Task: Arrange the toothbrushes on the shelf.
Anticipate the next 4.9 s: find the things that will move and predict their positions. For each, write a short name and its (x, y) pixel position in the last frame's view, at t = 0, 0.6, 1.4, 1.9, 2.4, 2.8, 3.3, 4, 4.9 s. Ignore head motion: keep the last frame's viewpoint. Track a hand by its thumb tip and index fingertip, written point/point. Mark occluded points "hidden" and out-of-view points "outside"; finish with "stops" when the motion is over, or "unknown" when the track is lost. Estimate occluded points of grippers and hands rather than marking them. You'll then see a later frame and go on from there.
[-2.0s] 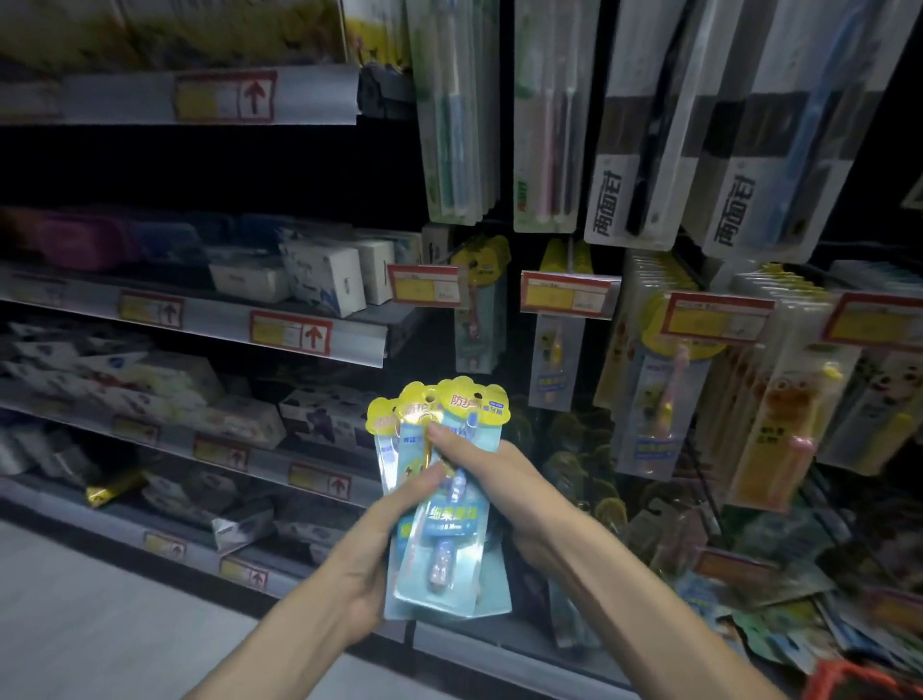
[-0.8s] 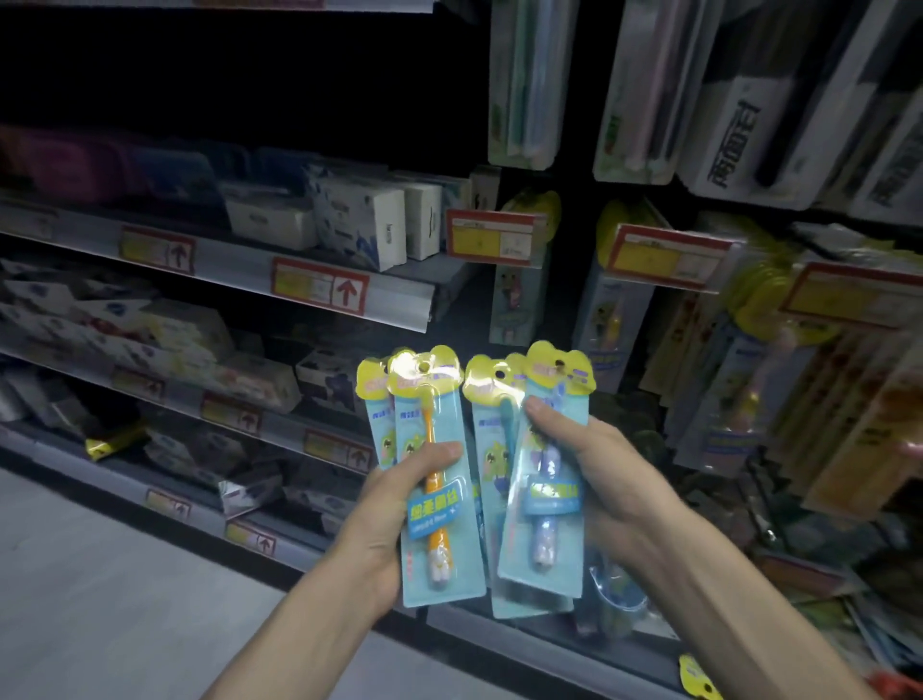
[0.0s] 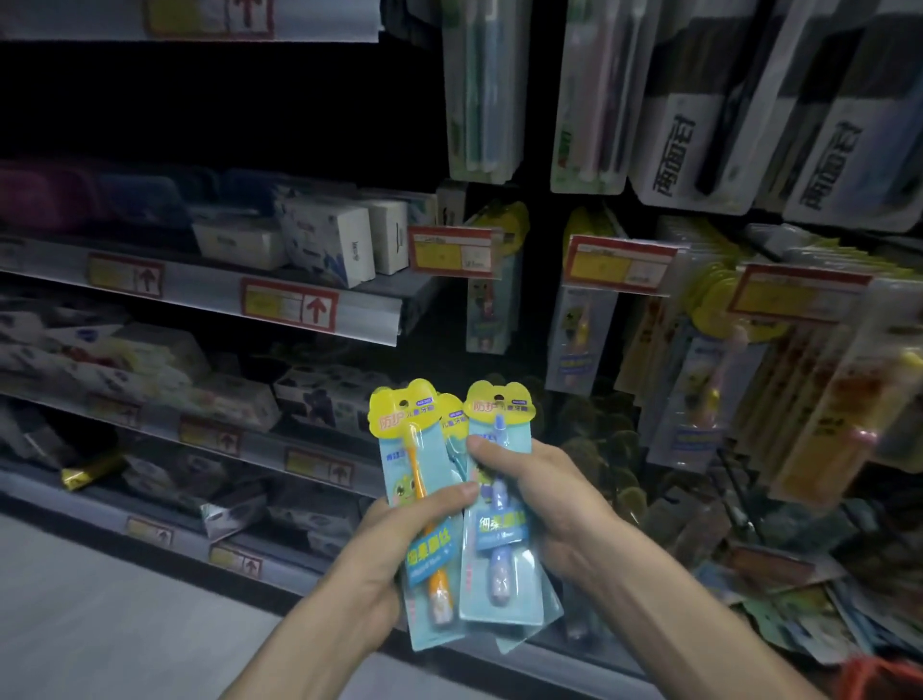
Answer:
blue children's toothbrush pack: (500, 505) (534, 471) (541, 380) (522, 395) (511, 362) (480, 326) (475, 312) (478, 277) (478, 277)
teal children's toothbrush pack: (461, 483) (454, 496) (439, 502) (433, 425) (410, 369) (415, 367) (420, 351) (413, 355) (455, 492)
orange children's toothbrush pack: (423, 512) (387, 495) (356, 492) (360, 395) (335, 340) (336, 342) (342, 332) (332, 335) (380, 480)
red and yellow hinged price tag: (454, 253) (454, 253) (454, 253) (459, 242) (458, 208) (460, 206) (466, 206) (463, 206) (455, 249)
left hand: (476, 499)/(474, 482) (441, 473)/(447, 460) (426, 501)/(428, 449) (422, 414)/(420, 380) (392, 360)/(406, 328) (392, 358)/(406, 325) (399, 345)/(413, 312) (391, 350)/(406, 316) (439, 487)/(443, 439)
right hand: (467, 451)/(459, 454) (510, 430)/(502, 427) (517, 376)/(517, 359) (506, 382)/(503, 364) (496, 374)/(500, 341) (479, 336)/(490, 311) (485, 322)/(493, 309) (471, 352)/(473, 312) (419, 449)/(444, 419)

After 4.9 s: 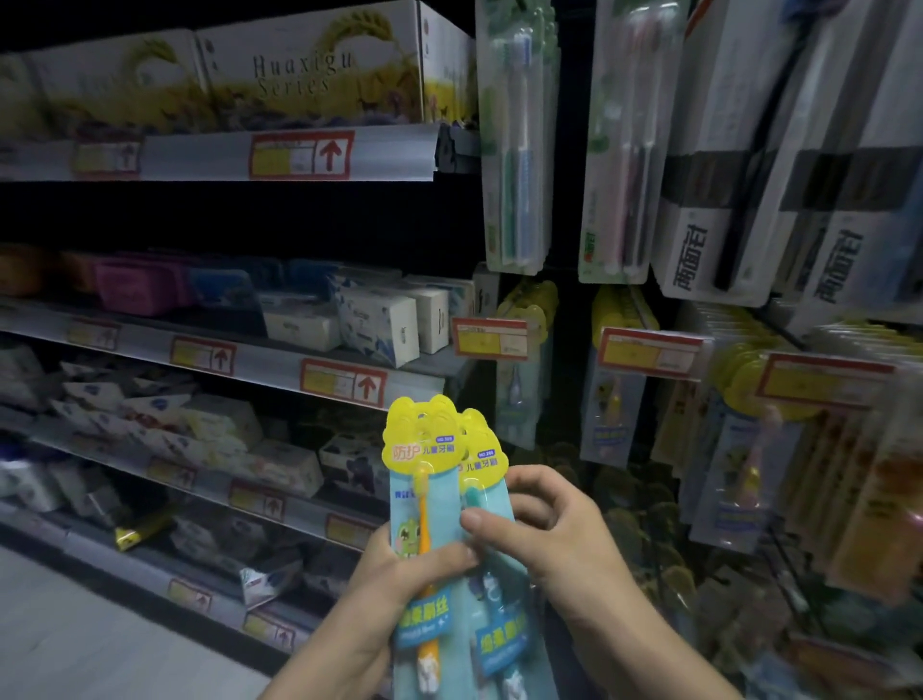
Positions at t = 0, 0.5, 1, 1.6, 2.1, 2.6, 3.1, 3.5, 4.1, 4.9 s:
teal children's toothbrush pack: (498, 570) (525, 553) (565, 484) (539, 464) (525, 452) (511, 424) (510, 410) (518, 390) (504, 381) (504, 381)
orange children's toothbrush pack: (427, 556) (437, 551) (392, 481) (384, 404) (372, 386) (371, 373) (373, 370) (374, 373) (373, 387) (428, 492)
teal children's toothbrush pack: hidden (473, 522) (448, 466) (437, 375) (429, 358) (430, 351) (428, 348) (430, 347) (430, 368) (464, 455)
red and yellow hinged price tag: (495, 339) (495, 339) (495, 339) (495, 339) (492, 319) (491, 304) (488, 302) (489, 302) (494, 336) (494, 336)
left hand: (483, 565)/(484, 515) (493, 559)/(499, 519) (448, 484)/(456, 436) (438, 385)/(446, 364) (416, 360)/(442, 339) (416, 350)/(445, 320) (414, 352)/(448, 320) (417, 354)/(446, 321) (420, 382)/(436, 348) (465, 458)/(470, 447)
right hand: (464, 525)/(485, 495) (513, 476)/(513, 457) (545, 436)/(570, 407) (536, 433)/(557, 393) (516, 432)/(531, 410) (506, 407)/(524, 386) (503, 395)/(517, 372) (520, 380)/(532, 359) (523, 417)/(522, 390) (432, 521)/(444, 482)

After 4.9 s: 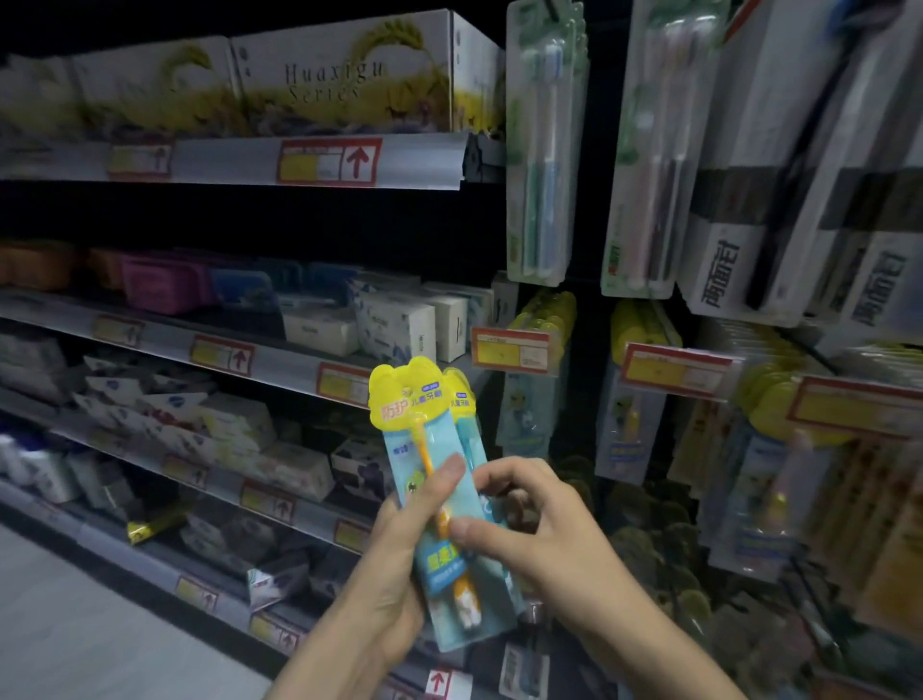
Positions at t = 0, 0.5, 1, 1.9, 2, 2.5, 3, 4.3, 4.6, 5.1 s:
orange children's toothbrush pack: (443, 505) (475, 499) (513, 476) (553, 509) (544, 506) (525, 460) (522, 435) (538, 408) stops
teal children's toothbrush pack: (480, 469) (469, 487) (458, 504) (438, 420) (436, 415) (445, 378) (449, 380) (471, 469) (470, 486) (486, 486)
pink children's toothbrush pack: hidden (400, 478) (397, 461) (364, 394) (360, 388) (365, 348) (371, 350) (397, 427) (399, 450) (413, 461)
red and yellow hinged price tag: (515, 351) (515, 351) (515, 351) (512, 353) (512, 350) (512, 324) (512, 319) (516, 351) stops
left hand: (482, 472)/(486, 461) (498, 494)/(491, 469) (468, 481)/(461, 458) (451, 413)/(466, 381) (453, 407)/(466, 382) (454, 377)/(472, 353) (458, 381)/(474, 358) (473, 453)/(487, 412) (488, 469)/(489, 443) (476, 469)/(483, 448)
right hand: (447, 536)/(459, 496) (484, 496)/(488, 501) (523, 483)/(523, 473) (566, 489)/(560, 498) (559, 486)/(551, 491) (541, 448)/(535, 443) (542, 424)/(537, 420) (521, 471)/(508, 463) (491, 474)/(496, 451) (457, 502)/(481, 435)

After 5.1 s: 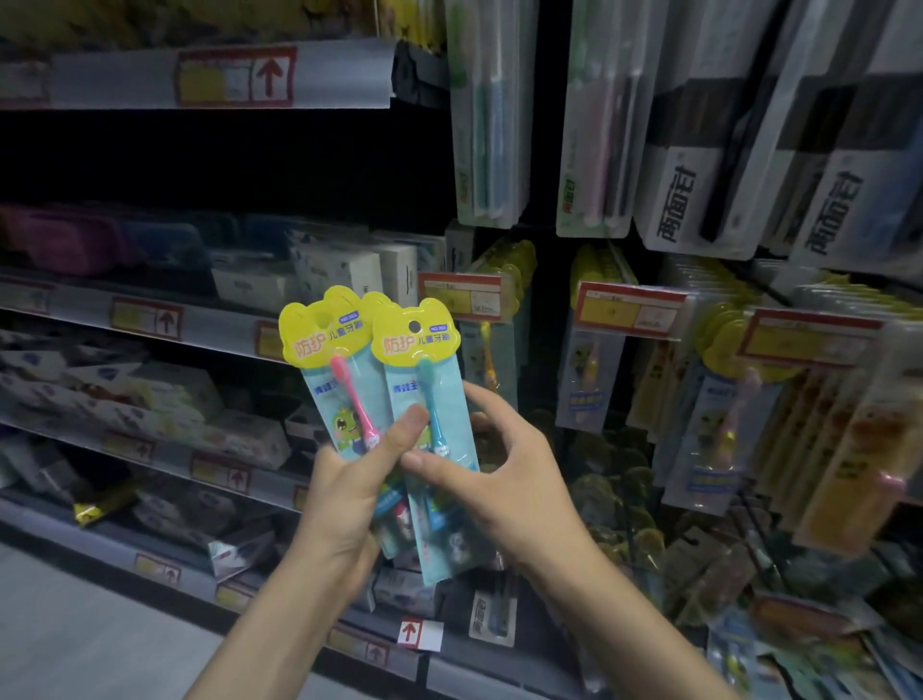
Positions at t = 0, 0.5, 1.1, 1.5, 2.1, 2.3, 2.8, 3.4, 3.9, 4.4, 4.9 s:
teal children's toothbrush pack: (437, 440) (464, 450) (501, 443) (502, 432) (494, 486) (486, 466) (439, 391) (446, 371) (463, 349) stops
pink children's toothbrush pack: (356, 419) (375, 443) (374, 372) (371, 337) (345, 301) (353, 291) (351, 280) (356, 285) (373, 303) (405, 382) (433, 418)
pink children's toothbrush pack: hidden hidden (304, 353) (296, 321) (260, 279) (270, 266) (278, 257) (281, 260) (304, 276) (342, 357) (384, 387)
red and yellow hinged price tag: (464, 297) (464, 297) (464, 297) (464, 297) (457, 270) (462, 256) (459, 254) (458, 255) (456, 281) (471, 296) (471, 296)
left hand: (424, 422)/(433, 402) (417, 425)/(450, 401) (420, 378)/(426, 358) (420, 342)/(422, 333) (404, 310)/(406, 305) (406, 301)/(411, 270) (400, 297)/(411, 269) (406, 298)/(413, 270) (422, 316)/(428, 304) (439, 380)/(454, 383) (458, 384)/(470, 403)
right hand: (405, 458)/(429, 388) (440, 456)/(451, 411) (508, 456)/(510, 420) (516, 451)/(511, 408) (523, 442)/(506, 434) (525, 436)/(513, 427) (494, 366)/(492, 350) (501, 344)/(499, 334) (507, 393)/(506, 360) (487, 401)/(479, 388) (453, 415)/(455, 414)

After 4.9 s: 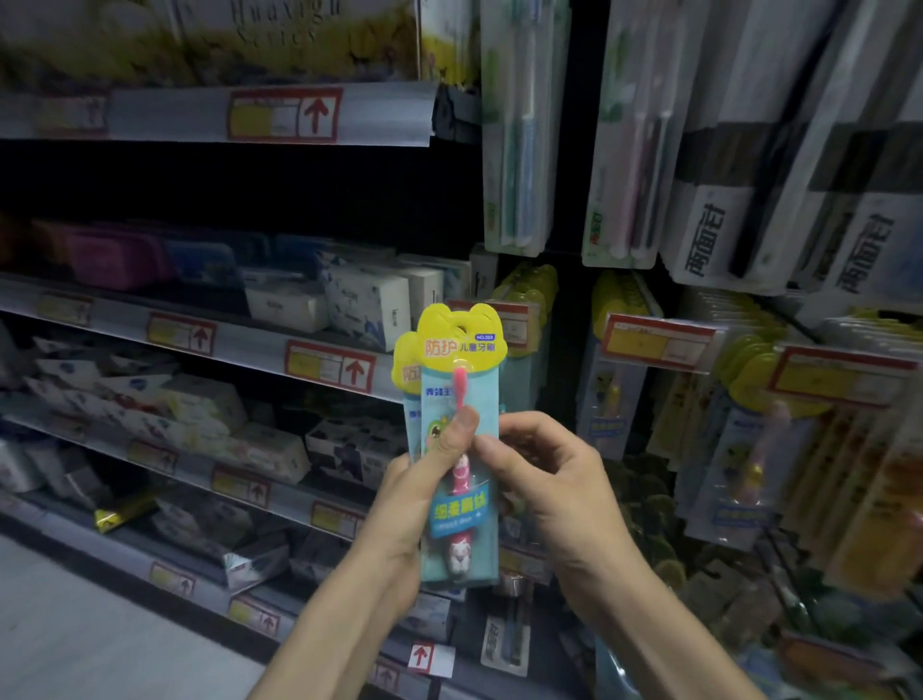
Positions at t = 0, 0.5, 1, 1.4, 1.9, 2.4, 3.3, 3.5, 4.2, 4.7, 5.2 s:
pink children's toothbrush pack: (461, 445) (537, 419) (569, 469) (555, 463) (509, 419) (501, 403) (494, 391) stops
pink children's toothbrush pack: (412, 411) (410, 430) (402, 416) (376, 377) (365, 354) (363, 357) (384, 385) (398, 418) (504, 438) (547, 468) (502, 446)
red and yellow hinged price tag: (511, 326) (511, 326) (511, 326) (488, 314) (489, 287) (490, 287) (491, 325) (491, 325) (491, 325) (491, 325) (490, 286)
left hand: (487, 412)/(495, 428) (451, 417)/(469, 400) (442, 381)/(465, 381) (416, 339)/(425, 364) (410, 326)/(435, 333) (415, 324)/(447, 316) (438, 369)/(452, 366) (448, 403)/(467, 407) (512, 462)/(500, 442) (473, 376)/(454, 336) (433, 343)/(437, 289)
right hand: (480, 441)/(481, 439) (543, 420)/(544, 415) (581, 457)/(570, 453) (564, 447)/(562, 446) (528, 410)/(531, 404) (527, 388)/(527, 388) (529, 427)/(531, 400) (520, 434)/(515, 416) (519, 437)/(513, 431) (561, 437)/(554, 434) (524, 422)/(529, 410)

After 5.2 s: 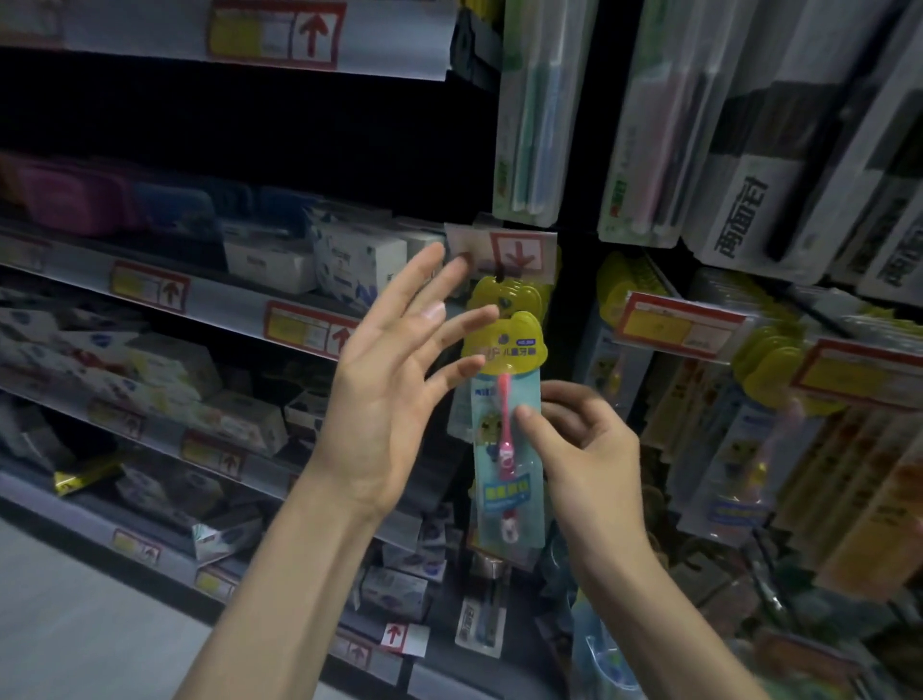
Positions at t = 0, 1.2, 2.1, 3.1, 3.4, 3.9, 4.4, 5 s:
pink children's toothbrush pack: (508, 430) (498, 382) (504, 386) stops
red and yellow hinged price tag: (502, 253) (495, 275) (491, 295) stops
bunch of light blue toothbrush packs: (750, 450) (750, 450) (750, 450) (763, 437) (765, 439) (765, 441) (762, 452) (772, 473)
left hand: (435, 310)/(441, 251) (445, 343)/(467, 290) (579, 460)/(603, 432) (753, 474)/(703, 398) (760, 474)/(710, 413) (777, 487)/(729, 417) (786, 503)/(755, 437) (798, 523)/(771, 459)
right hand: (525, 405)/(531, 392) (522, 369)/(529, 361) (663, 469)/(666, 438) (765, 462)/(792, 423) (758, 450)/(793, 418) (766, 440)/(770, 411) (770, 455)/(770, 428) (784, 455)/(788, 435)

